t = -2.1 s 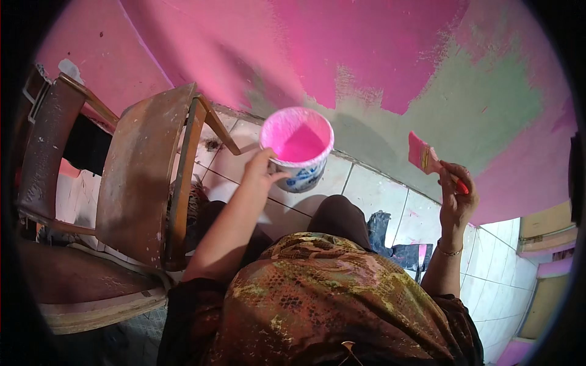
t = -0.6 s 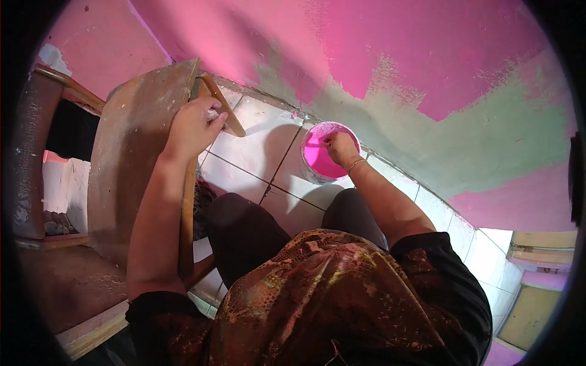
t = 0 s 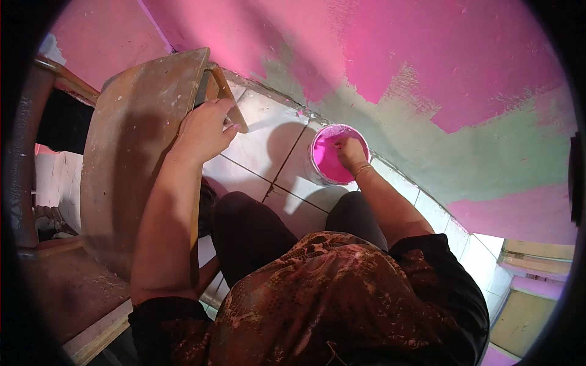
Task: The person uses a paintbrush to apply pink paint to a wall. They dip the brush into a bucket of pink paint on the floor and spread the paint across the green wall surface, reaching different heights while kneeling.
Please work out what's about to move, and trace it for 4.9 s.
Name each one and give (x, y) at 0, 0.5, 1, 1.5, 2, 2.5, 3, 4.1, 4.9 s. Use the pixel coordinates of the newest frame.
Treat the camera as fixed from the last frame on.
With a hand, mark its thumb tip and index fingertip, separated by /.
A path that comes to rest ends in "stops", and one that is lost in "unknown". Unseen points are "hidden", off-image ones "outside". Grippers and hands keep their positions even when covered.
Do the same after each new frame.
paintbrush: (335, 145) (338, 147) (352, 154) (352, 171) (356, 166) (354, 168) (351, 169) (408, 114) (385, 129)
right hand: (337, 147)/(335, 145) (332, 147)/(336, 146) (364, 151)/(361, 151) (368, 181)/(367, 179) (367, 179)/(369, 176) (364, 182)/(365, 179) (359, 182)/(364, 178) (407, 128)/(405, 129) (379, 147)/(387, 132)

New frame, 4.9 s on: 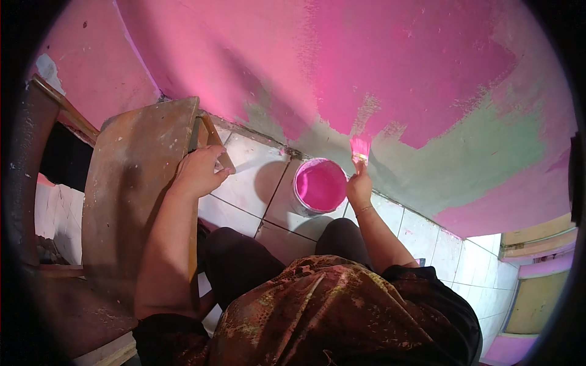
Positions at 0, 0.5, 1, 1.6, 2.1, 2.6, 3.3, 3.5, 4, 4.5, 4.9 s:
paintbrush: (360, 156) (366, 130) (369, 108) (358, 148) (352, 144) (362, 127) (353, 147) (357, 137) (349, 143) (381, 119) (401, 131)
right hand: (356, 174)/(362, 158) (358, 147)/(369, 130) (361, 138)/(372, 117) (358, 156)/(361, 150) (352, 149)/(351, 141) (366, 136)/(366, 129) (363, 155)/(361, 152) (365, 141)/(363, 139) (362, 146)/(361, 143) (397, 133)/(393, 124) (412, 140)/(410, 132)

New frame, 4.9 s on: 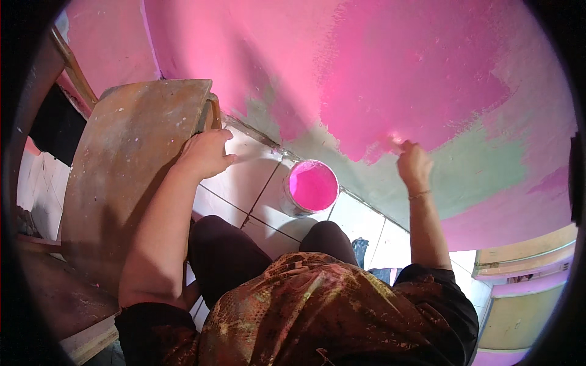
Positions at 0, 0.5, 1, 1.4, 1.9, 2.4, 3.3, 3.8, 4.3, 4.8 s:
paintbrush: (396, 144) (387, 149) (392, 154) (357, 177) (404, 136) (360, 179) (365, 190) (427, 145) (370, 183) (313, 192)
right hand: (405, 152)/(404, 145) (393, 161)/(392, 152) (380, 172)/(393, 157) (362, 189)/(362, 178) (393, 157)/(400, 147) (362, 187)/(361, 183) (367, 199)/(364, 190) (416, 164)/(421, 157) (373, 194)/(374, 187) (325, 187)/(326, 187)

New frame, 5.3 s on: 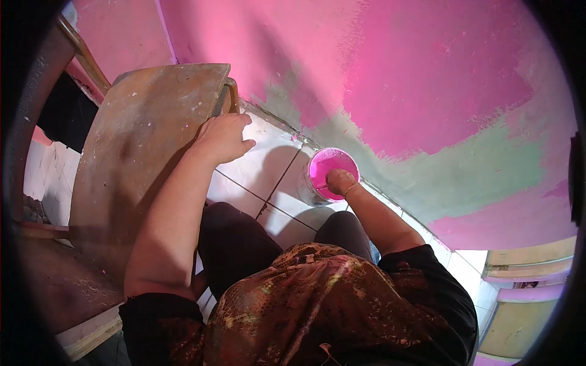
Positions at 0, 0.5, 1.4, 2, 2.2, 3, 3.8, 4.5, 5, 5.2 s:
paintbrush: (323, 186) (321, 185) (343, 182) (347, 188) (347, 186) (509, 134) (493, 120) hidden hidden hidden
right hand: (331, 182)/(329, 182) (327, 182)/(327, 182) (354, 186)/(352, 190) (358, 196)/(353, 197) (357, 194)/(354, 196) (504, 161)/(506, 147) (494, 134)/(495, 124) unknown

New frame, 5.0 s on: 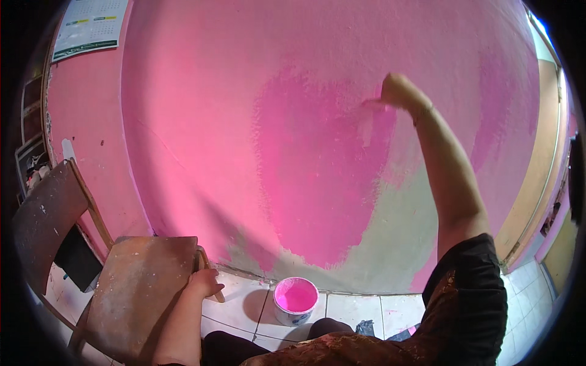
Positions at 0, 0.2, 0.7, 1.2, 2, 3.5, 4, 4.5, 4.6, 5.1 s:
paintbrush: (374, 102) (381, 41) (362, 168) (376, 55) (367, 53) (360, 69) (334, 114) (321, 155) (316, 127) (312, 144)
right hand: (373, 102)/(391, 99) (383, 52)/(390, 56) (371, 173)/(374, 174) (381, 63)/(386, 68) (375, 67)/(372, 64) (364, 92)/(364, 83) (349, 135)/(341, 126) (327, 160)/(325, 156) (328, 137)/(325, 132) (317, 152)/(316, 148)

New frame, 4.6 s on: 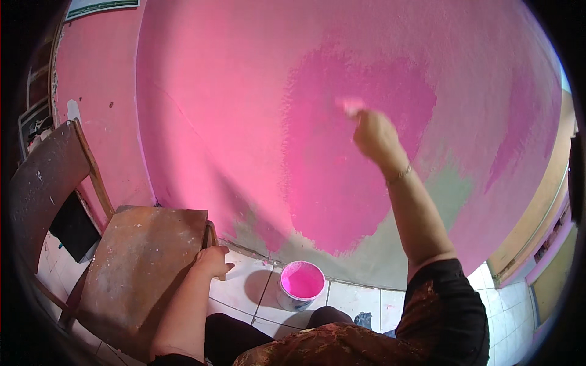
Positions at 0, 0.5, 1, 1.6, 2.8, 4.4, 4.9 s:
paintbrush: (353, 109) (344, 125) (374, 70) (407, 65) (427, 133) (296, 286) (312, 282)
right hand: (365, 120)/(361, 115) (349, 134)/(347, 130) (374, 90)/(372, 83) (409, 88)/(404, 75) (423, 157)/(424, 139) (300, 290)/(301, 290) (328, 291)/(321, 286)

